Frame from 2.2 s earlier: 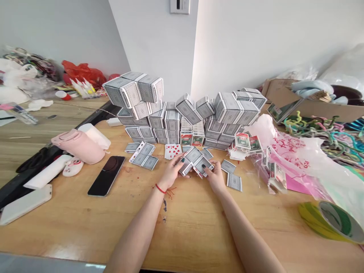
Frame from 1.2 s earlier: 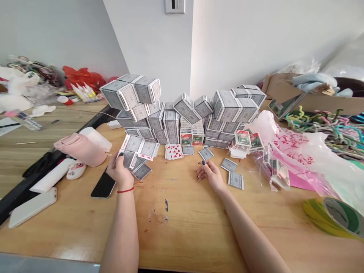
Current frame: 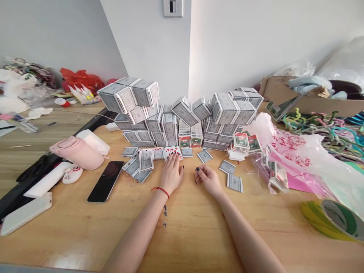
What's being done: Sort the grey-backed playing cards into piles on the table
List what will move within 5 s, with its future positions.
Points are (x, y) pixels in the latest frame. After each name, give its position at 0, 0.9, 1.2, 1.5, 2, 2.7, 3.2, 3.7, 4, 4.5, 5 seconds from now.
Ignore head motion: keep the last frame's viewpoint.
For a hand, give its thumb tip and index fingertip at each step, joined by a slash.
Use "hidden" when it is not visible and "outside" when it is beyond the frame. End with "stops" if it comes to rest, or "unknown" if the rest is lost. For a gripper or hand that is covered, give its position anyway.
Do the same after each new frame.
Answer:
grey-backed hearts playing card: (172, 152) (191, 170) (194, 168) (204, 160) (208, 157) (207, 158) (206, 159) (202, 162) (198, 164) (197, 166) (195, 167)
folded grey-backed card: (187, 152) (187, 152) (187, 152) (187, 151) (200, 194) (197, 180) (192, 169) (186, 166) stops
left hand: (183, 168)/(183, 156) (181, 175)/(189, 176) (182, 170)/(186, 158) (187, 159)/(188, 149) (190, 164)/(195, 161) (201, 185)/(195, 170) (193, 172)/(191, 163) (185, 165)/(185, 160) (180, 164)/(180, 158) (180, 164)/(181, 159) (181, 164)/(183, 161)
right hand: (198, 170)/(197, 173) (200, 165)/(198, 160) (203, 165)/(201, 160) (211, 163)/(210, 161) (216, 161)/(213, 163) (211, 164)/(214, 160) (209, 163)/(210, 163) (206, 162)/(207, 163) (202, 165)/(203, 165) unknown

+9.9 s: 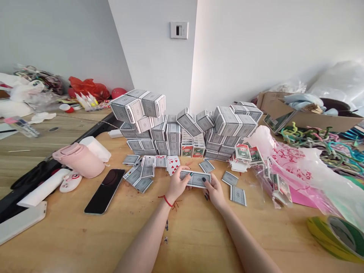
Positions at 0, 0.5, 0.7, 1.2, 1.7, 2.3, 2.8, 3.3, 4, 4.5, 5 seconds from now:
grey-backed hearts playing card: (201, 180) (201, 179) (200, 179) (199, 179) (199, 178) (198, 181) (195, 175) (194, 171) (193, 170) (194, 173) (192, 171)
folded grey-backed card: (207, 166) (207, 166) (207, 166) (207, 166) (207, 166) (207, 166) (207, 165) (211, 172) (209, 173) stops
left hand: (190, 175)/(190, 170) (193, 176)/(192, 172) (194, 178)/(193, 172) (196, 179)/(195, 173) (195, 179)/(194, 172) (196, 180)/(195, 174) (191, 177)/(189, 171) (188, 174)/(186, 168) (186, 173)/(186, 168) (185, 173)/(187, 168) (181, 170)/(180, 167)
right hand: (204, 178)/(205, 180) (205, 178)/(207, 180) (205, 178)/(206, 180) (203, 178)/(205, 181) (203, 178)/(204, 180) (199, 179)/(202, 182) (207, 169)/(213, 162) (211, 176)/(215, 168) (210, 177)/(213, 168) (209, 176)/(212, 168) (211, 175)/(209, 175)

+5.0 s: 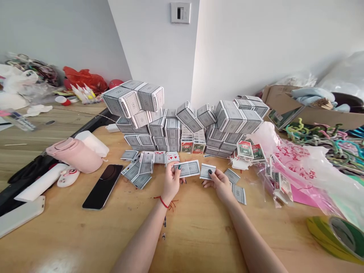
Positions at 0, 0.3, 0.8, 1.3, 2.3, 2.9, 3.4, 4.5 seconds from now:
folded grey-backed card: (181, 170) (185, 173) (189, 176) (190, 175) (192, 170) (185, 175) (182, 173) (184, 170)
folded grey-backed card: (208, 172) (205, 173) (203, 177) (204, 175) (206, 173) (200, 175) (196, 175) (185, 187)
grey-backed hearts playing card: (172, 158) (172, 158) (172, 158) (172, 158) (197, 183) (196, 187) (207, 175) (204, 172)
left hand: (180, 168)/(179, 165) (184, 170)/(184, 167) (189, 176)/(188, 171) (180, 173)/(182, 165) (192, 184)/(201, 181) (189, 176)/(186, 171) (185, 173)/(177, 162) (182, 170)/(179, 162)
right hand: (211, 173)/(209, 173) (210, 174)/(209, 171) (203, 177)/(203, 174) (204, 176)/(204, 176) (207, 174)/(203, 171) (202, 177)/(198, 176) (207, 174)/(209, 164) (207, 176)/(210, 165)

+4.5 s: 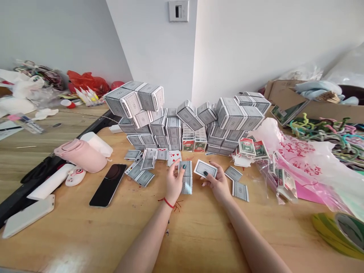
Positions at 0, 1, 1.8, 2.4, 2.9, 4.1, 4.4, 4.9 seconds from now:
folded grey-backed card: (186, 168) (188, 171) (188, 171) (188, 172) (193, 176) (186, 171) stops
folded grey-backed card: (187, 185) (188, 188) (188, 188) (187, 188) (191, 194) (187, 189) (187, 188) (185, 187)
grey-backed hearts playing card: (205, 170) (206, 172) (206, 173) (203, 176) (203, 178) (197, 172) (196, 171) (195, 170)
folded grey-backed card: (233, 174) (233, 174) (233, 174) (233, 174) (233, 174) (228, 172) (209, 175) (208, 174)
left hand: (184, 168)/(180, 160) (185, 170)/(184, 163) (185, 170)/(184, 163) (184, 170)/(183, 163) (189, 175)/(188, 167) (180, 171)/(181, 164) (179, 170)/(179, 163) (178, 170)/(178, 163)
right hand: (208, 174)/(212, 163) (207, 175)/(211, 168) (208, 174)/(212, 170) (205, 177)/(207, 173) (202, 179)/(204, 174) (220, 170)/(225, 166) (213, 172)/(212, 171) (212, 172)/(212, 171)

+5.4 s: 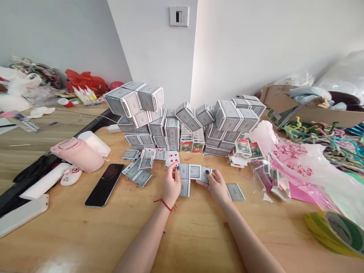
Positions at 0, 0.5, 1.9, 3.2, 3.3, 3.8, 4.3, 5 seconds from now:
folded grey-backed card: (184, 171) (182, 170) (184, 172) (184, 170) (184, 168) (182, 168) (182, 164) (183, 169)
folded grey-backed card: (184, 188) (183, 186) (183, 189) (182, 185) (182, 183) (181, 184) (184, 178) (186, 183)
grey-backed hearts playing card: (194, 171) (192, 170) (194, 174) (193, 172) (193, 170) (192, 169) (193, 164) (194, 169)
folded grey-backed card: (205, 174) (205, 174) (207, 176) (206, 173) (206, 171) (206, 171) (205, 165) (205, 165)
right hand: (209, 172)/(208, 171) (209, 172)/(210, 171) (209, 175)/(205, 168) (202, 180)/(203, 166) (201, 179)/(203, 165) (200, 177)/(202, 165) (200, 170)/(203, 160) (205, 168)/(210, 164)

